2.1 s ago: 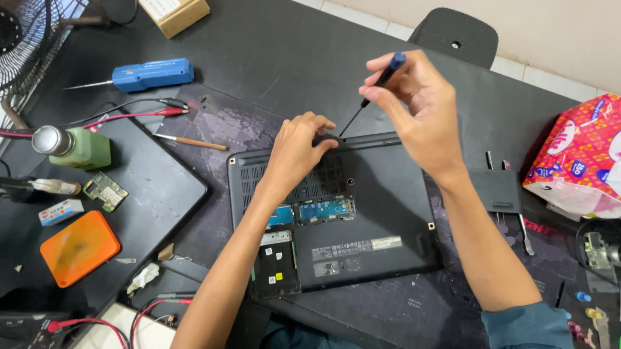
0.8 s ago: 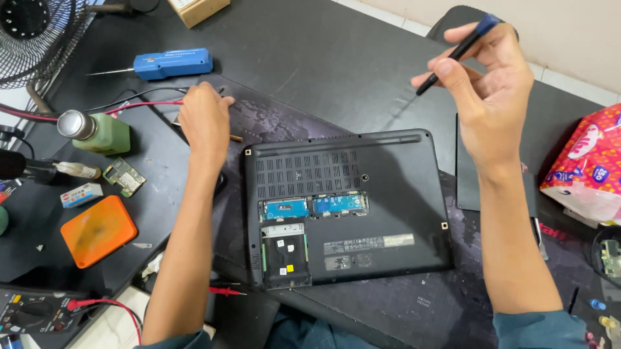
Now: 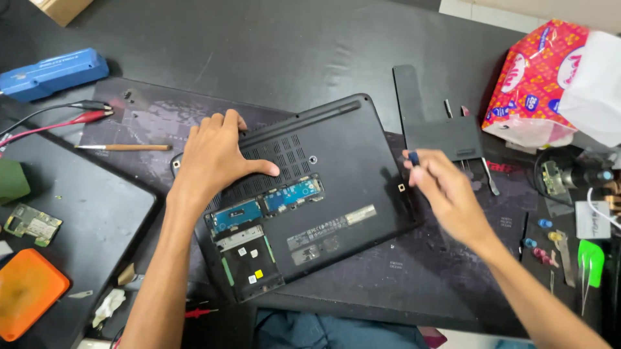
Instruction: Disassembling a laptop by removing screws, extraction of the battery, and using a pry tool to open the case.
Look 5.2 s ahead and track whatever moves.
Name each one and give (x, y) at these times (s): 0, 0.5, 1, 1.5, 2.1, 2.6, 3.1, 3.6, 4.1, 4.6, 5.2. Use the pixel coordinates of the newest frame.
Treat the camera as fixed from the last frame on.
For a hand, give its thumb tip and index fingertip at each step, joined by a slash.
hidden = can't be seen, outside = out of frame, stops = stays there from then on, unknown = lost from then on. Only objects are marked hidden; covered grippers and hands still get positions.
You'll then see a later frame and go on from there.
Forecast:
black laptop: (301, 197) (319, 202) (317, 204) (323, 221) (332, 202) (351, 150) (336, 146) (292, 146) (294, 146) (301, 148) (274, 171)
black screwdriver with blue cap: (415, 179) (427, 231) (427, 233) (449, 260) (452, 223) (527, 171) (496, 149) (447, 128) (424, 148) (365, 192) (341, 213)
left hand: (276, 174)/(238, 130) (295, 203)/(244, 154) (295, 207)/(242, 159) (279, 213)/(233, 164) (310, 182)/(244, 161) (237, 119)/(215, 125) (232, 117)/(203, 125) (244, 103)/(200, 111) (275, 91)/(230, 93) (272, 116)/(246, 90) (307, 217)/(320, 197)
right hand: (418, 172)/(413, 177) (426, 211)/(420, 215) (432, 213)/(422, 214) (461, 248)/(440, 237) (471, 206)/(462, 216) (582, 130)/(544, 168) (546, 115)/(514, 150) (468, 100)/(454, 126) (425, 112)/(417, 129) (380, 185)/(387, 176) (361, 206)/(391, 195)

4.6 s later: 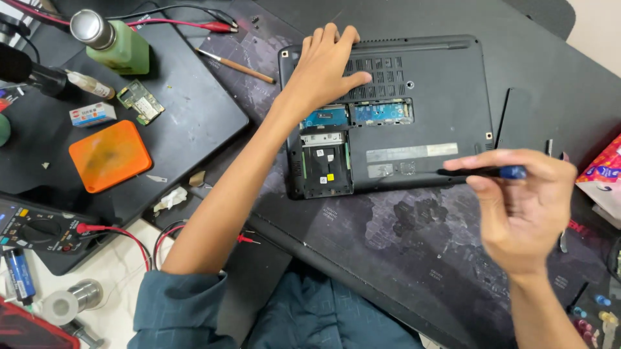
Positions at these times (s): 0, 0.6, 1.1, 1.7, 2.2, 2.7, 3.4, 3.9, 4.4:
black screwdriver with blue cap: (456, 173) (425, 183) (417, 184) (424, 184) (423, 184) (407, 192) (416, 178) (421, 174) (420, 186)
left hand: (367, 77)/(353, 42) (390, 175)/(407, 162) (399, 198)/(412, 184) (396, 191)/(412, 183) (405, 195)/(398, 178) (395, 201)/(404, 182) (402, 206)/(410, 179) (408, 193)/(418, 165) (407, 198)/(406, 173)
right hand: (475, 170)/(491, 163) (446, 184)/(495, 179) (418, 193)/(424, 184) (403, 196)/(435, 185) (419, 205)/(458, 181) (402, 221)/(428, 197) (420, 190)/(444, 172) (431, 185)/(451, 173) (416, 212)/(448, 190)

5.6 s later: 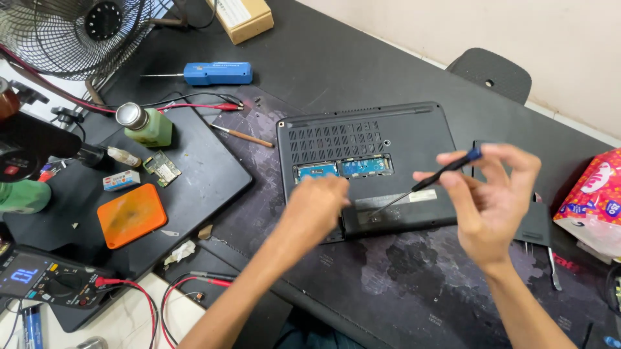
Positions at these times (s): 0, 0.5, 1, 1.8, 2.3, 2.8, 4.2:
black screwdriver with blue cap: (427, 181) (392, 187) (395, 188) (400, 189) (361, 190) (310, 84) (281, 80)
left hand: (345, 201)/(340, 197) (255, 108)/(248, 111) (254, 118)/(250, 115) (278, 129)/(270, 115) (291, 146)/(284, 123) (294, 147)/(277, 121) (288, 88)/(295, 78)
right hand: (447, 179)/(484, 156) (399, 166)/(405, 140) (402, 167)/(406, 143) (409, 168)/(416, 143) (375, 187)/(404, 162) (324, 70)/(347, 49) (270, 59)/(287, 50)

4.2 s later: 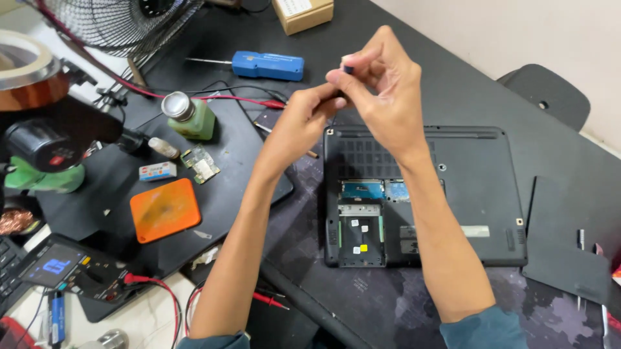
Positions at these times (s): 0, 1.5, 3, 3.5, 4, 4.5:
black screwdriver with blue cap: (341, 92) (347, 93) (356, 83) (351, 88) stops
left hand: (344, 100)/(352, 89) (347, 108)/(347, 90) (326, 119)/(328, 112) (330, 128)/(335, 118) stops
right hand: (336, 71)/(358, 63) (352, 71)/(365, 55) (351, 80)/(372, 49) (356, 75)/(364, 46) (350, 71)/(371, 55) (349, 75)/(373, 46)

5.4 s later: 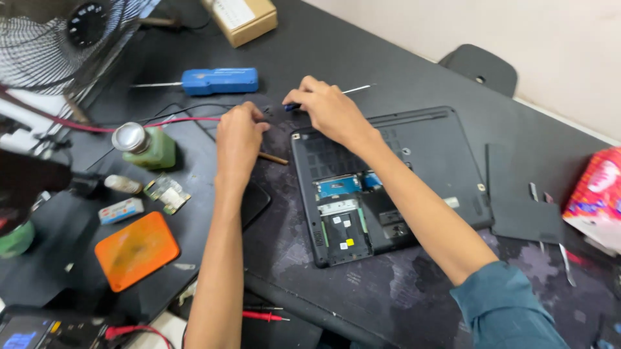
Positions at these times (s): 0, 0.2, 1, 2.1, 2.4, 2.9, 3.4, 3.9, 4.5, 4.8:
black laptop: (388, 184) (388, 184) (423, 207) (423, 244) (411, 249) (414, 249) (421, 223) (412, 228) (426, 249) (427, 252)
metal pry tool: (565, 260) (565, 260) (592, 266) (476, 261) (467, 211) (446, 159) (493, 140) (469, 132) (435, 147) (460, 146)
left hand: (265, 124)/(256, 117) (271, 121)/(265, 115) (353, 169)/(332, 135) (351, 233)/(313, 213) (358, 279)/(315, 274) (339, 295)/(342, 277) (333, 274)/(334, 270) (333, 271)/(327, 274) (351, 258)/(316, 264) (314, 143)/(299, 140)
right hand: (307, 103)/(287, 99) (317, 108)/(299, 103) (590, 274)/(610, 265) (485, 286)/(469, 290) (479, 228)/(472, 243) (454, 171)/(451, 184) (497, 143)/(487, 161) (475, 141)/(469, 159) (441, 158)/(441, 166) (460, 157)/(454, 160)

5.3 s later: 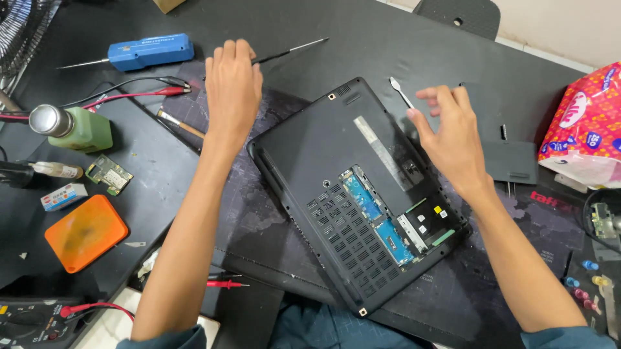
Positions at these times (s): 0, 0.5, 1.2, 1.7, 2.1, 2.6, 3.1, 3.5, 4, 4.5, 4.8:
black screwdriver with blue cap: (279, 54) (337, 159) (343, 154) (342, 164) (334, 160) (342, 164) (342, 162) (340, 164) (354, 152) (389, 119) (377, 85)
metal pry tool: (413, 109) (404, 118) stops
left hand: (250, 67)/(249, 59) (345, 146)/(330, 135) (351, 154)/(345, 136) (348, 170)/(365, 147) (370, 177)/(334, 147) (363, 178)/(354, 150) (348, 188)/(359, 153) (344, 180)/(351, 151) (316, 197)/(323, 157) (289, 138)/(288, 130) (202, 102)/(192, 103)
right hand: (411, 112)/(422, 96) (343, 166)/(345, 137) (345, 164)/(352, 144) (348, 168)/(344, 155) (335, 176)/(331, 158) (344, 175)/(335, 161) (349, 174)/(339, 161) (344, 177)/(335, 157) (365, 156)/(357, 130) (397, 117)/(409, 95) (370, 80)/(369, 64)

